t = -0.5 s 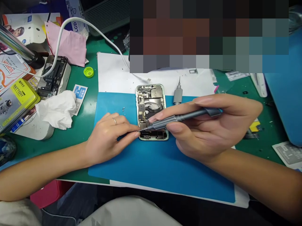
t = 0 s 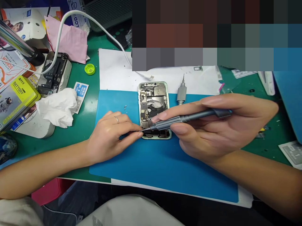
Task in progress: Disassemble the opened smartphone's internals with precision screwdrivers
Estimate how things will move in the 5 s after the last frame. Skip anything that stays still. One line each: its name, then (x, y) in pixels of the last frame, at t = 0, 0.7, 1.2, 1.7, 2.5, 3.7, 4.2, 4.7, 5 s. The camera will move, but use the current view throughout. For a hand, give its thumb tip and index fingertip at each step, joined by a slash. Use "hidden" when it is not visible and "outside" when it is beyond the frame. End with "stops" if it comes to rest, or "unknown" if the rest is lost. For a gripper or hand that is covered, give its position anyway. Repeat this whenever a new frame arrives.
dark grey precision screwdriver: (187, 119) (183, 120) (185, 119) (184, 119) (182, 119) (202, 101) (197, 105) (194, 108) (193, 109)
right hand: (162, 125)/(209, 98) (157, 129)/(198, 96) (160, 128)/(186, 101) (158, 128)/(175, 111) (156, 124)/(200, 92) (178, 111)/(246, 68) (174, 116)/(231, 77) (173, 117)/(227, 79) (172, 119)/(215, 84)

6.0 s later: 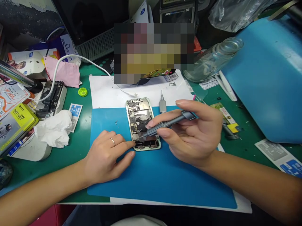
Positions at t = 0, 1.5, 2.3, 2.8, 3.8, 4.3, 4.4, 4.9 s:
dark grey precision screwdriver: (167, 124) (158, 140) (150, 145) (150, 145) (152, 143) (157, 140) (157, 140) (155, 151)
left hand: (133, 151)/(135, 146) (137, 155)/(136, 140) (136, 156)/(136, 140) (136, 155)/(136, 141) (136, 155)/(136, 141) (136, 156)/(137, 140) (137, 155)/(137, 140) (135, 152)/(134, 149)
right hand: (155, 131)/(184, 105) (148, 143)/(146, 140) (148, 148)/(147, 150) (150, 151)/(147, 151) (152, 146)/(151, 146) (154, 142)/(168, 134) (155, 142)/(167, 133) (152, 156)/(150, 159)

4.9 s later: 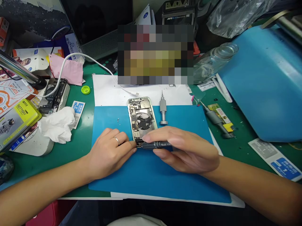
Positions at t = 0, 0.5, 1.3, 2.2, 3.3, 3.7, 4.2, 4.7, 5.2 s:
dark grey precision screwdriver: (157, 145) (157, 144) (158, 142) (159, 140) (158, 138) (155, 139) (152, 140) (163, 121) (161, 128)
left hand: (136, 147)/(135, 146) (135, 147)/(135, 147) (135, 148)/(134, 148) (135, 148)/(133, 148) (134, 146)/(134, 148) (135, 147)/(132, 149) (135, 148)/(133, 148) (135, 148)/(134, 140) (135, 149)/(137, 135)
right hand: (153, 150)/(152, 151) (152, 148)/(163, 134) (155, 147)/(175, 127) (154, 146)/(167, 128) (151, 148)/(169, 124) (148, 148)/(166, 128) (146, 147)/(158, 128) (153, 131)/(175, 102) (153, 133)/(171, 114)

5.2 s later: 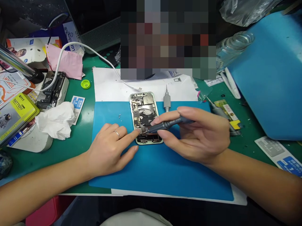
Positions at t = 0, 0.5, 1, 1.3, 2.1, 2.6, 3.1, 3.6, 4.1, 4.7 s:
dark grey precision screwdriver: (167, 124) (161, 130) (159, 131) (155, 135) (156, 135) (157, 135) (157, 133) (156, 133) (156, 136) (158, 134)
right hand: (156, 130)/(180, 108) (155, 133)/(174, 119) (153, 135)/(160, 129) (154, 139)/(152, 135) (157, 140)/(156, 136) (158, 139)/(157, 135) (158, 137)/(154, 130) (157, 137)/(154, 135) (161, 138)/(157, 143) (162, 138)/(156, 139)

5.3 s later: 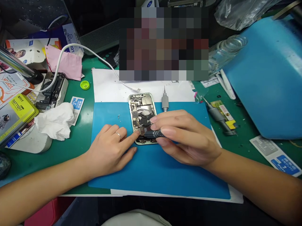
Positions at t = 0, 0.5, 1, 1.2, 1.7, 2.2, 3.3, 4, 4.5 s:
dark grey precision screwdriver: (155, 134) (162, 134) (156, 135) (154, 134) (154, 136) hidden (159, 134) (158, 134) hidden
left hand: (136, 146)/(139, 133) (136, 147)/(139, 132) (136, 147)/(139, 133) (136, 147)/(139, 133) (136, 147)/(138, 133) (136, 147)/(139, 133) (136, 147)/(139, 134) (135, 147)/(134, 144) (134, 144)/(136, 143)
right hand: (157, 137)/(154, 135) (155, 136)/(182, 119) (155, 139)/(154, 137) (154, 138)/(156, 134) (160, 144)/(154, 139) unknown

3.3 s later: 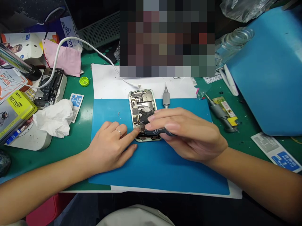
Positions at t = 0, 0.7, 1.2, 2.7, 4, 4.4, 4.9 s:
dark grey precision screwdriver: (159, 131) (159, 131) hidden (181, 98) stops
left hand: (136, 144)/(139, 131) (135, 144)/(134, 141) (134, 141)/(136, 140) (150, 136)/(128, 137) (183, 155)/(149, 140) (177, 147)/(149, 138) (175, 145)/(144, 137)
right hand: (160, 135)/(165, 126) (159, 135)/(155, 132) unknown

